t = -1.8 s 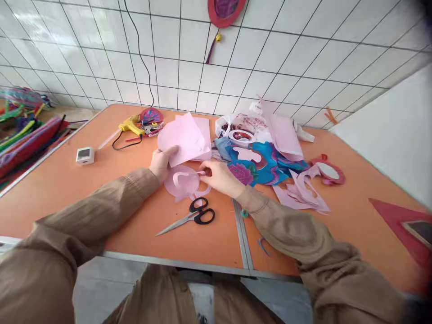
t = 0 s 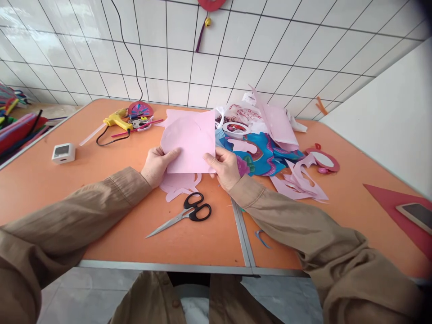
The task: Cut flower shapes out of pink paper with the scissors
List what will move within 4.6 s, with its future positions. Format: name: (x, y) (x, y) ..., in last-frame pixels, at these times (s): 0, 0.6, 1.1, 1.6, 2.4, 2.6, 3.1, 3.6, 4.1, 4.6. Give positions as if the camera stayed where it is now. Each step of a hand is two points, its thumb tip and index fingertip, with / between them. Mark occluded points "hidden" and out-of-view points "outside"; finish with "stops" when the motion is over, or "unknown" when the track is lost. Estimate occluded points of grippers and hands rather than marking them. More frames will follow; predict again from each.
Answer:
pink paper sheet with flower template: (190, 143) (193, 152) (197, 154) (198, 155) (199, 154) (198, 154) (197, 155) (198, 155) stops
left hand: (183, 148)/(182, 150) (187, 153)/(184, 158) (183, 149)/(179, 158) (185, 152)/(182, 159) (182, 148)/(176, 161) (186, 150)/(182, 157) (186, 154)/(181, 159) unknown
right hand: (200, 155)/(206, 161) (208, 150)/(207, 156) (204, 154)/(209, 156) (206, 153)/(208, 156) (206, 154)/(207, 157) (205, 155)/(208, 158) (206, 155)/(206, 156) (208, 154)/(208, 152) (209, 153)/(210, 149) (208, 151)/(211, 150)

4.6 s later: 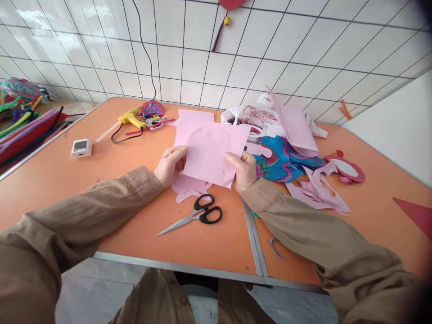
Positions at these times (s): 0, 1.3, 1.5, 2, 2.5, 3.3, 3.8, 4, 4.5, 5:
left hand: (191, 144)/(185, 160) (202, 155)/(199, 158) (202, 156)/(199, 159) (203, 160)/(201, 158) (204, 164)/(202, 157) (203, 160)/(201, 157) (204, 159)/(201, 157) (204, 158)/(200, 156) (190, 144)/(191, 151) (203, 156)/(201, 155)
right hand: (222, 152)/(225, 151) (233, 146)/(226, 158) (228, 151)/(222, 155) (223, 153)/(220, 155) (223, 152)/(222, 157) (222, 153)/(219, 156) (221, 154)/(219, 157) (222, 154)/(219, 157) (218, 156)/(221, 162) (221, 153)/(222, 162)

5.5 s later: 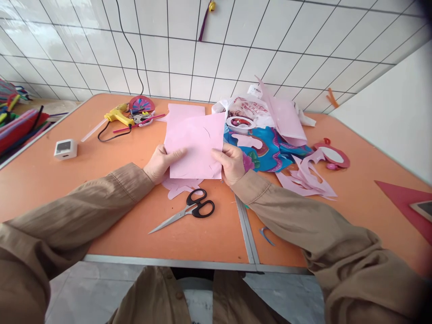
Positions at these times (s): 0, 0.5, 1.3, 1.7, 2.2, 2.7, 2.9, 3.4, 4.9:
pink paper sheet with flower template: (196, 147) (196, 146) (196, 146) (196, 145) (195, 146) (196, 146) (196, 145) (196, 145) (175, 119)
left hand: (191, 150)/(189, 150) (192, 152)/(190, 151) (191, 151)/(189, 151) (192, 152)/(189, 151) (191, 152)/(189, 152) (192, 152)/(188, 152) (191, 152)/(188, 152) (191, 151)/(188, 152) (171, 124)/(170, 125)
right hand: (208, 151)/(209, 154) (210, 151)/(208, 150) (209, 152)/(208, 150) (210, 151)/(208, 151) (211, 150)/(209, 151) (208, 151)/(209, 154) (208, 151)/(209, 153) (209, 150)/(209, 153) (206, 209)/(198, 211)

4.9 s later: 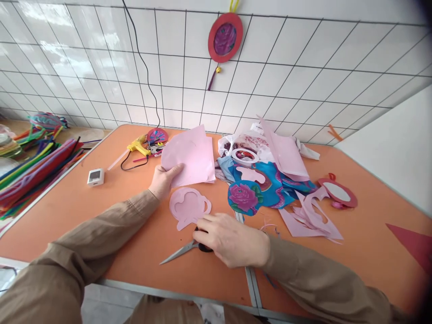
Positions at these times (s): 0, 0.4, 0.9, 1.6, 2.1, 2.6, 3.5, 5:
pink paper sheet with flower template: (188, 157) (190, 152) (190, 150) (185, 144) (207, 158) (213, 157) (220, 149) (227, 152)
black-handled scissors: (192, 246) (190, 248) (202, 308) (245, 159) (241, 158) (245, 157) (253, 152) (262, 150)
left hand: (185, 164)/(183, 161) (188, 160)/(185, 158) (189, 158)/(185, 156) (185, 153)/(181, 150) (200, 164)/(197, 163) (195, 159)/(195, 173) (211, 190)/(214, 178) (194, 148)/(203, 160)
right hand: (212, 242)/(204, 243) (212, 244)/(197, 243) (217, 317)/(186, 313) (235, 163)/(237, 163) (223, 165)/(231, 161) (230, 162)/(230, 159) (236, 161)/(239, 152) (238, 159)/(246, 151)

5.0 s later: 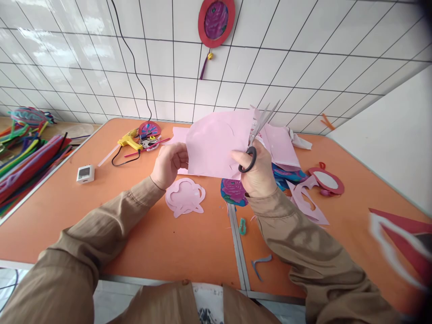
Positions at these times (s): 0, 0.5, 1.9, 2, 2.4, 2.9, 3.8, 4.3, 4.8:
pink paper sheet with flower template: (218, 145) (216, 146) (211, 142) (212, 142) (212, 141) (208, 144) (208, 146) stops
black-handled scissors: (252, 141) (249, 143) (242, 147) (243, 146) (242, 146) (238, 147) stops
left hand: (183, 141)/(194, 154) (201, 151)/(201, 154) (210, 162)/(202, 164) (209, 164)/(204, 165) (208, 165)/(202, 167) (203, 159)/(201, 151) (202, 158)/(200, 152) (194, 145)/(200, 150) (206, 158)/(203, 155)
right hand: (229, 151)/(237, 143) (226, 153)/(235, 147) (221, 158)/(228, 149) (222, 157)/(228, 146) (221, 157)/(227, 149) (219, 158)/(227, 153) stops

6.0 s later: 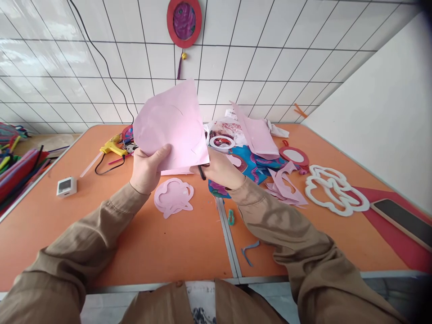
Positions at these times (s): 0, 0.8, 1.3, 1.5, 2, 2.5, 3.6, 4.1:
pink paper sheet with flower template: (171, 128) (175, 128) (177, 134) (177, 134) (175, 131) (177, 134) (188, 144) (194, 139)
black-handled scissors: (203, 166) (200, 171) (199, 174) (199, 176) (199, 178) (199, 179) (201, 184) (201, 184)
left hand: (171, 145)/(169, 137) (173, 146)/(168, 134) (175, 147)/(173, 140) (175, 147)/(173, 140) (173, 146)/(170, 135) (176, 147)/(174, 142) (181, 149)/(183, 147) (178, 143)/(189, 153)
right hand: (189, 167)/(199, 161) (198, 170)/(200, 168) (198, 172)/(204, 173) (200, 175)/(204, 173) (201, 180)/(200, 172) (203, 181)/(199, 176) (200, 154)/(207, 159) (205, 150)/(214, 158)

